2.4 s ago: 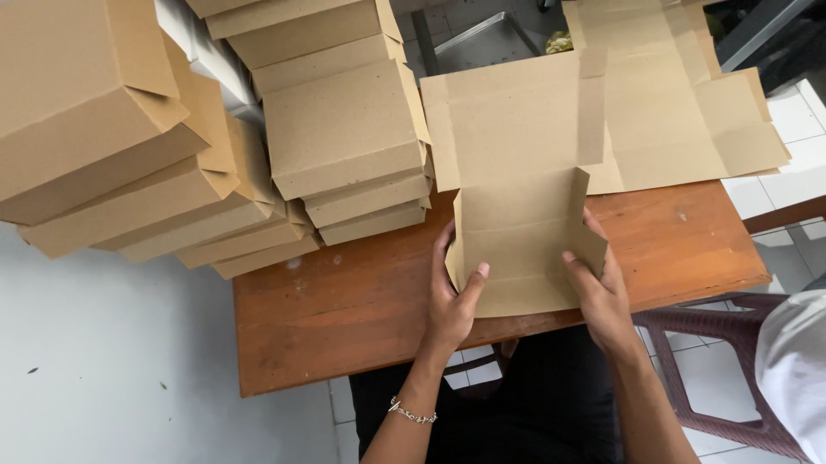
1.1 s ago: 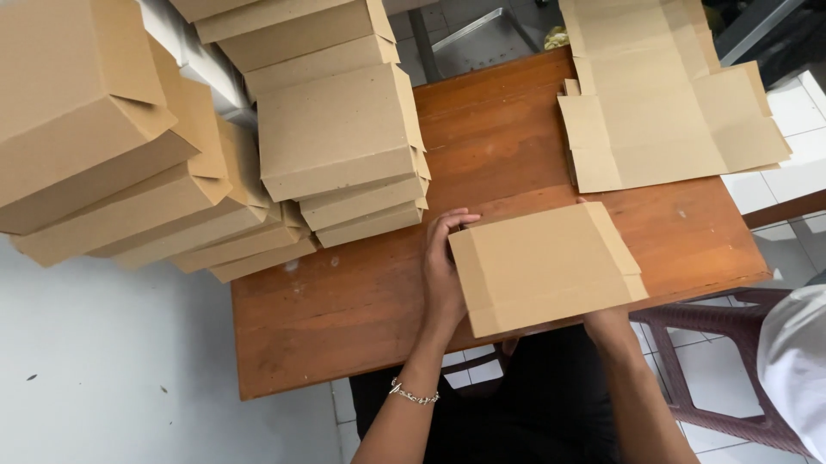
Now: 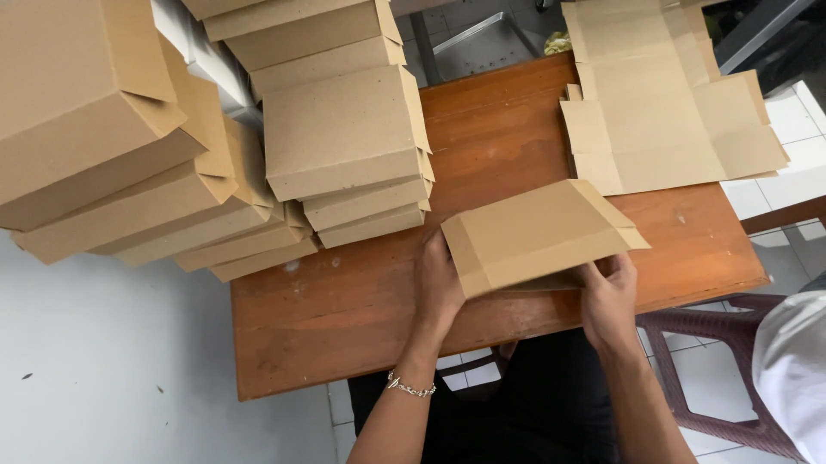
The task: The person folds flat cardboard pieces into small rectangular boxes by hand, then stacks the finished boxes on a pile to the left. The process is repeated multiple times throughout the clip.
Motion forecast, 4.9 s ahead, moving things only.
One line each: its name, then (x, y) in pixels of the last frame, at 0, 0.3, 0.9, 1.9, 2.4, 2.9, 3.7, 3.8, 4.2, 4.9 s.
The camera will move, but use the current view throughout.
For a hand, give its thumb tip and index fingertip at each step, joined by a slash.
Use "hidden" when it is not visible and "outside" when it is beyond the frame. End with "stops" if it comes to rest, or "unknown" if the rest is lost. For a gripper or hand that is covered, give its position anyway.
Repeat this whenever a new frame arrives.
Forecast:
brown cardboard folding box: (539, 240) (525, 214) (526, 214) (532, 219) (530, 222) (530, 220) (529, 223) (535, 223) (534, 219) (531, 216)
silver chain bracelet: (412, 387) (417, 384) (421, 385) (427, 393) (425, 395) (421, 393) (423, 396) (425, 397) (428, 394) (423, 417)
left hand: (482, 234)/(477, 225) (470, 208)/(474, 228) (466, 213)/(467, 221) (470, 224)/(467, 266) (468, 226)/(464, 266) (463, 225)/(462, 264) (468, 228)/(483, 262) (480, 228)/(489, 254) (494, 227)/(489, 254) (512, 255)/(470, 227)
right hand: (573, 257)/(587, 226) (565, 258)/(573, 228) (602, 262)/(627, 232) (614, 269)/(618, 233) (618, 258)/(616, 239) (612, 260)/(620, 235) (616, 244)/(618, 238) (606, 245)/(610, 237) (588, 250)/(603, 247) (599, 280)/(591, 223)

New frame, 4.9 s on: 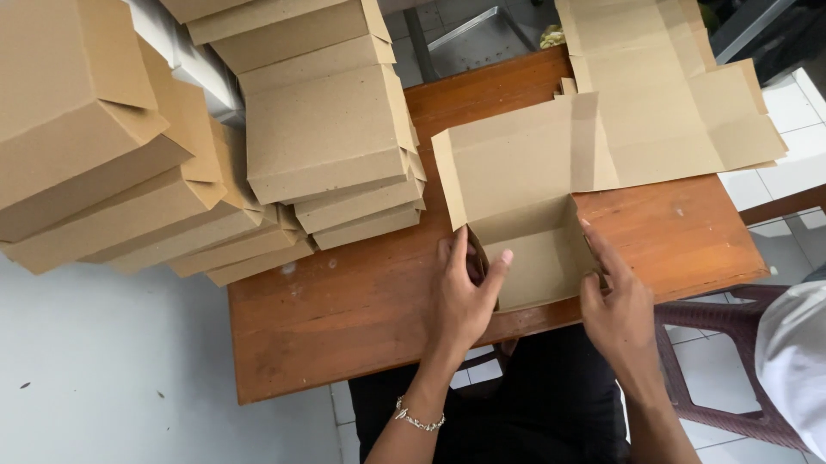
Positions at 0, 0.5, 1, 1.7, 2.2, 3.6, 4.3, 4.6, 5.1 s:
brown cardboard folding box: (523, 213) (535, 219) (536, 233) (538, 238) (537, 252) (527, 250) (521, 244) stops
silver chain bracelet: (418, 418) (416, 404) (417, 390) (411, 390) (403, 399) (401, 429) (392, 427) (387, 435) (405, 449)
left hand: (504, 252)/(462, 226) (497, 238)/(467, 218) (486, 221)/(475, 203) (476, 232)/(482, 207) (459, 247)/(475, 198) (463, 259)/(466, 239) (455, 265)/(458, 238) (459, 285)/(458, 236) (467, 284)/(468, 244)
right hand: (592, 275)/(583, 218) (596, 271)/(601, 206) (591, 256)/(601, 216) (595, 257)/(613, 199) (590, 258)/(596, 222) (586, 265)/(579, 231) (541, 277)/(567, 243) stops

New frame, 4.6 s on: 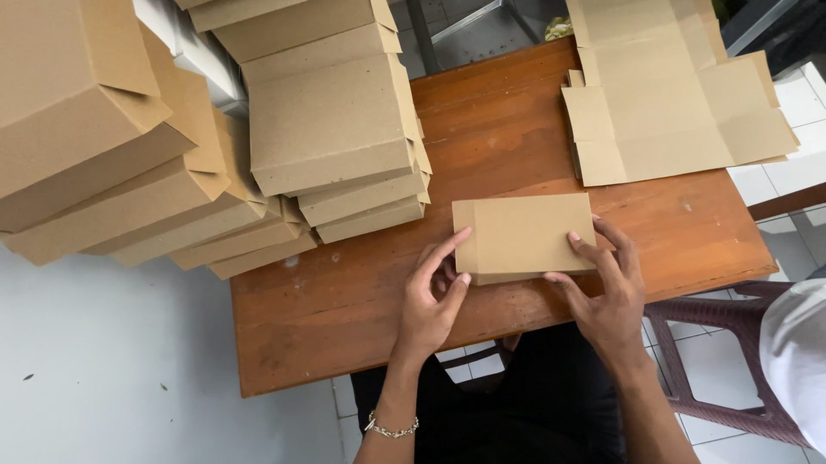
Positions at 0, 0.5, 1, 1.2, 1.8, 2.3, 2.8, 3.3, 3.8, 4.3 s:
brown cardboard folding box: (527, 237) (527, 234) (531, 234) (532, 231) (524, 219) (528, 217) (542, 214) (545, 216) (542, 212) (534, 212)
silver chain bracelet: (391, 429) (409, 444) (425, 435) (417, 436) (430, 417) (449, 413) (465, 404) (469, 398) (453, 398) (424, 398)
left hand: (464, 280)/(464, 230) (472, 279)/(473, 238) (490, 266)/(490, 231) (489, 274)/(490, 230) (479, 255)/(490, 227) (585, 283)/(533, 223) (579, 270)/(538, 232) (588, 267)/(535, 228) (571, 261)/(526, 224) (490, 241)/(477, 208)
right hand: (547, 272)/(572, 239) (543, 271)/(575, 236) (558, 270)/(579, 234) (570, 268)/(577, 231) (578, 263)/(592, 219) (583, 262)/(589, 227) (609, 233)/(607, 208) (604, 232)/(605, 207) (595, 243)/(602, 217) (566, 252)/(587, 214)

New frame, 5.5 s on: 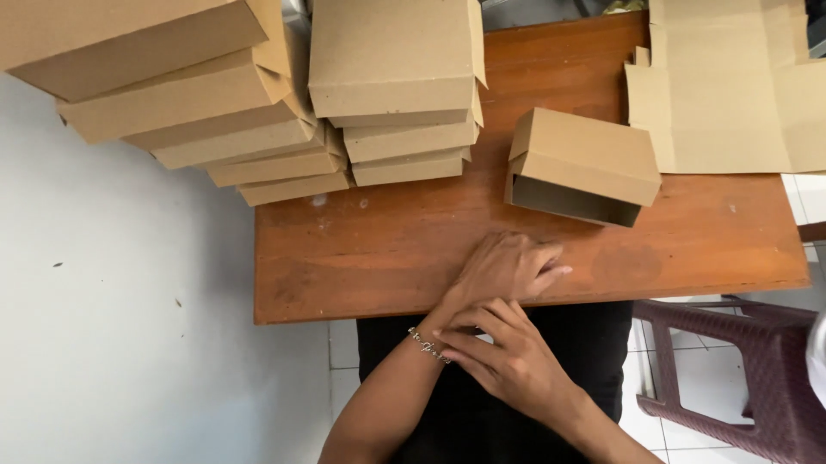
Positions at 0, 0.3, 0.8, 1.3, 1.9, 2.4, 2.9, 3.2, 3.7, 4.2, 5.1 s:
brown cardboard folding box: (583, 165) (583, 165) (583, 165) (583, 165) (583, 165) (583, 165) (583, 165) (583, 165) (583, 165) (583, 165) (624, 128)
silver chain bracelet: (427, 345) (423, 336) (431, 337) (435, 329) (431, 335) (425, 321) (502, 315) (420, 308) (295, 272) (297, 272) (291, 281)
left hand: (565, 270)/(532, 270) (564, 262)/(529, 266) (560, 263)/(526, 266) (558, 264)/(529, 270) (558, 263)/(526, 270) (558, 260)/(532, 267) (502, 284)/(513, 326) (407, 307)/(416, 323) (291, 272)/(301, 262) (315, 262)/(325, 249) (540, 177)/(514, 175)
right hand: (443, 350)/(439, 335) (432, 345)/(434, 340) (436, 337)/(433, 329) (448, 329)/(440, 320) (452, 334)/(434, 333) (446, 342)/(432, 326) (509, 312)/(511, 293) (464, 300)/(461, 292) (444, 317)/(431, 302) (642, 262)/(629, 262) (630, 202)/(637, 194)

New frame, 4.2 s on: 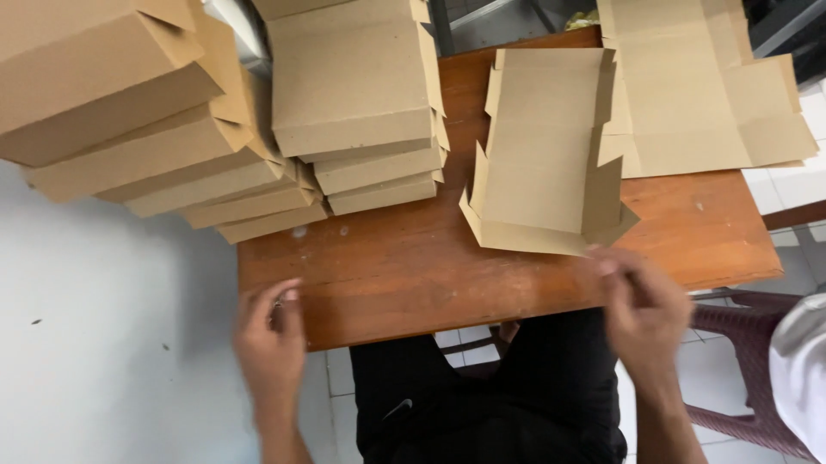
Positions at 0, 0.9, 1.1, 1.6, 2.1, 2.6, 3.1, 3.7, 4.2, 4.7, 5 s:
brown cardboard folding box: (545, 152) (545, 152) (542, 144) (548, 147) (548, 158) (548, 159) (547, 148) (567, 216) (571, 211) (562, 216) (553, 218)
left hand: (293, 296)/(303, 283) (504, 195)/(482, 193) (515, 184)/(479, 185) (496, 207)/(482, 165) (510, 204)/(487, 171) (509, 206)/(492, 173) (507, 192)/(476, 157) (518, 213)/(494, 183) (521, 219)/(503, 179) (499, 220)/(488, 170) (475, 214)/(484, 183)
right hand: (609, 269)/(596, 271) (593, 211)/(600, 203) (583, 195)/(593, 194) (606, 194)/(600, 211) (604, 224)/(607, 184) (596, 235)/(602, 175) (592, 234)/(602, 165) (596, 218)/(632, 167) (627, 204)/(624, 180) (609, 235)/(616, 192) (595, 272)/(608, 190)

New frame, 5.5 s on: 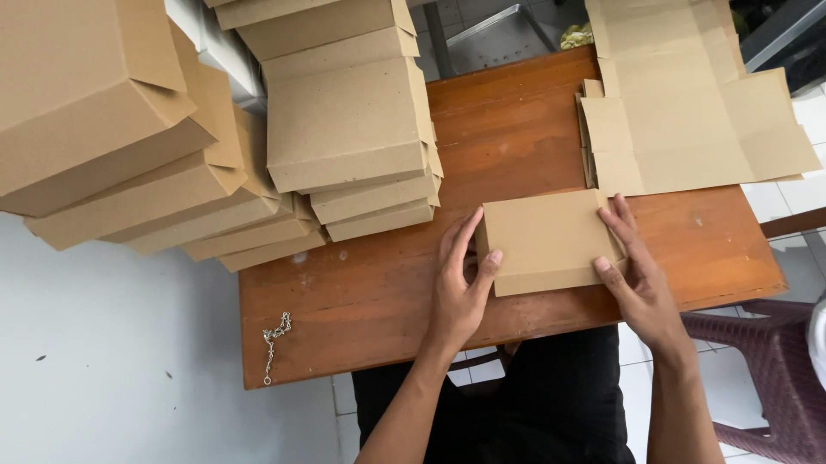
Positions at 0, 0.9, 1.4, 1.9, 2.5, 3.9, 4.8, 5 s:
brown cardboard folding box: (549, 241) (547, 236) (549, 232) (547, 231) (549, 224) stops
left hand: (494, 253)/(479, 214) (508, 266)/(495, 229) (516, 271)/(492, 248) (499, 263)/(487, 243) (495, 262)/(486, 235) (497, 253)/(492, 263) (562, 253)/(545, 193) (551, 246)/(547, 206)
right hand: (598, 261)/(600, 212) (598, 270)/(616, 228) (607, 255)/(618, 228) (593, 269)/(614, 227) (600, 261)/(618, 232) (597, 249)/(617, 222) (530, 248)/(536, 198) (538, 252)/(555, 195)

